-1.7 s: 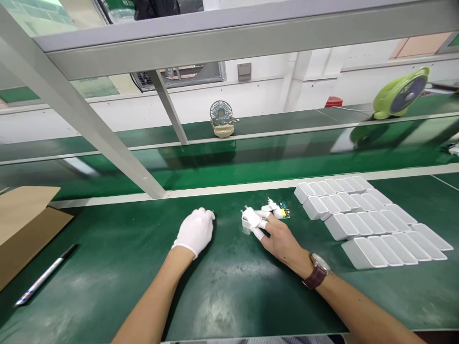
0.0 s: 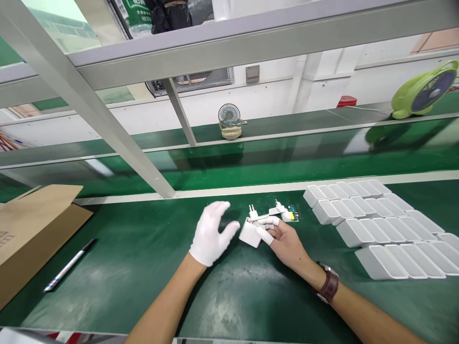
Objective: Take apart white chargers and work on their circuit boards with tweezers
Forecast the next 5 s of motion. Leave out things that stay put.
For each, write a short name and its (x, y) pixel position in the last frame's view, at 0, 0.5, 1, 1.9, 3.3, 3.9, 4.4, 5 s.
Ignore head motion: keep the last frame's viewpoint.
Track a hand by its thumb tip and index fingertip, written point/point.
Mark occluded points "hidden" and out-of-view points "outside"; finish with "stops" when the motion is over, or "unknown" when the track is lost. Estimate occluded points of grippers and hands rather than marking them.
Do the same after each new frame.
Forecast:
white charger: (251, 232) (253, 233) (258, 228) hidden (211, 224) (221, 230) (228, 234) (235, 237)
black tweezers: (214, 215) (218, 212) (244, 241) (288, 217) (269, 229) (272, 225) (272, 229) (265, 241)
white glove: (211, 235) (204, 229) (217, 242) hidden (209, 244) (214, 247) (220, 248) (225, 251)
left hand: (236, 226)/(229, 205) (217, 218)/(218, 205) (242, 236)/(242, 227) unknown
right hand: (258, 230)/(256, 223) (261, 233)/(261, 226) (258, 259)/(240, 256) (280, 221)/(278, 210) (267, 232)/(262, 224) (269, 229)/(266, 222) (265, 232)/(261, 230) (258, 250)/(254, 235)

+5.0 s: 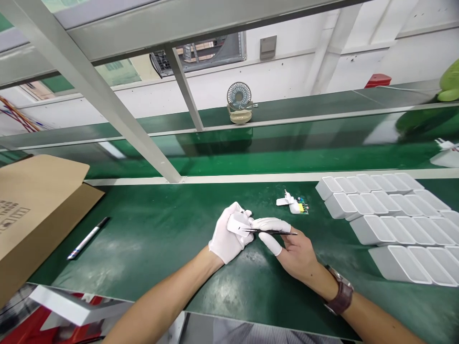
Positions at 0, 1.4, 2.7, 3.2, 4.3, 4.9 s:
white charger: (239, 225) (239, 228) (239, 228) (232, 220) (229, 215) (229, 212)
black tweezers: (271, 232) (270, 246) (264, 240) (275, 240) (268, 239) (266, 237)
white glove: (228, 238) (227, 240) (229, 239) (223, 236) (223, 234) (219, 230)
left hand: (237, 204)/(247, 212) (240, 211)/(240, 213) (242, 219)/(242, 215) (229, 200)/(234, 208) (220, 198)/(231, 208) (217, 194)/(227, 202)
right hand: (262, 240)/(259, 225) (261, 250)/(255, 240) (255, 249)/(249, 240) (260, 246)/(260, 234) (258, 245)/(257, 232) (259, 242)/(257, 233)

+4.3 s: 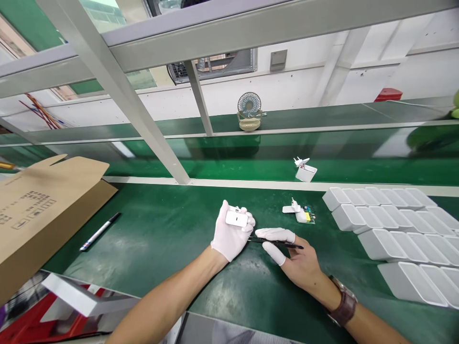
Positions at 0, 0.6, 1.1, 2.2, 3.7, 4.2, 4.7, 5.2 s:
white charger: (237, 218) (237, 214) (238, 209) (260, 224) (264, 235) (260, 228) (262, 224) (251, 227)
black tweezers: (276, 243) (274, 241) (269, 239) (266, 257) stops
white glove: (230, 236) (227, 232) (223, 222) (239, 241) (239, 243) stops
left hand: (229, 201)/(240, 211) (227, 196)/(235, 205) (247, 214)/(237, 193) (250, 207)/(270, 219) (257, 217)/(276, 241) (255, 212)/(269, 217) (250, 217)/(259, 209) (239, 206)/(256, 221)
right hand: (265, 250)/(264, 236) (266, 246)/(264, 237) (273, 245)/(255, 232) (275, 238)/(273, 223) (266, 248)/(269, 216) (266, 247)/(265, 220) (275, 236)/(275, 216) (266, 248)/(264, 226)

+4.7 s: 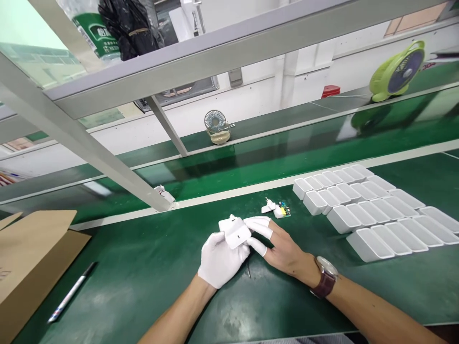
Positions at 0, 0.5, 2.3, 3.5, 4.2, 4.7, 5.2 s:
white charger: (237, 234) (226, 241) (213, 222) (233, 215) stops
black tweezers: (248, 268) (248, 268) (248, 268) (176, 268) (160, 249) (139, 257) (132, 248)
white glove: (221, 261) (221, 262) (200, 242) (138, 271) (138, 273) (111, 294) (113, 277)
left hand: (228, 230)/(236, 220) (219, 222)/(236, 232) (214, 213)/(214, 219) (164, 248)/(162, 254) (160, 249)/(162, 247) (135, 266)/(131, 266) (128, 254)/(129, 253)
right hand: (253, 241)/(246, 224) (247, 256)/(238, 236) (247, 256)/(243, 250) (248, 264)/(249, 268) (247, 268)/(248, 269) (252, 272)/(255, 279) (249, 272)/(252, 277)

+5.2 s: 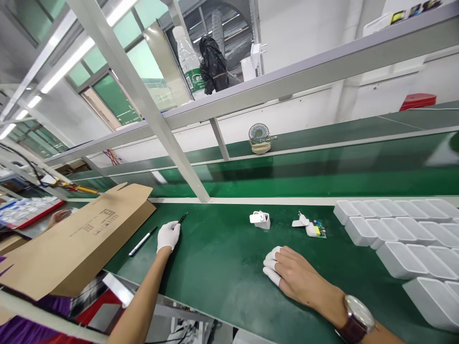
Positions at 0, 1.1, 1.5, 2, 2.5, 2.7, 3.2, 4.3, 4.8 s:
blue-handled pliers: hidden hidden hidden hidden hidden hidden hidden (115, 138) (100, 139)
white glove: (168, 236) (236, 231) (242, 247) (241, 253) (243, 259) (240, 257) (322, 220) (217, 232) (217, 232)
left hand: (179, 224)/(179, 223) (229, 209)/(258, 200) (235, 220)/(275, 219) (243, 223)/(283, 232) (243, 227)/(282, 238) (247, 230)/(280, 238) (249, 252)/(263, 248) (124, 135)/(119, 133) unknown
right hand: (270, 269)/(271, 275) (282, 237)/(277, 221) (289, 229)/(282, 222) (280, 239)/(273, 227) (282, 237)/(277, 231) (279, 242)/(274, 233) (315, 214)/(311, 206) unknown

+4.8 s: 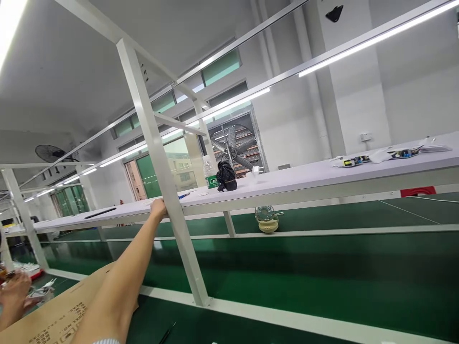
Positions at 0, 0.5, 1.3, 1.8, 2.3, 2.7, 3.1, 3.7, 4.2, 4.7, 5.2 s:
blue-handled pliers: (139, 231) (123, 243) outside outside outside outside outside outside outside outside outside

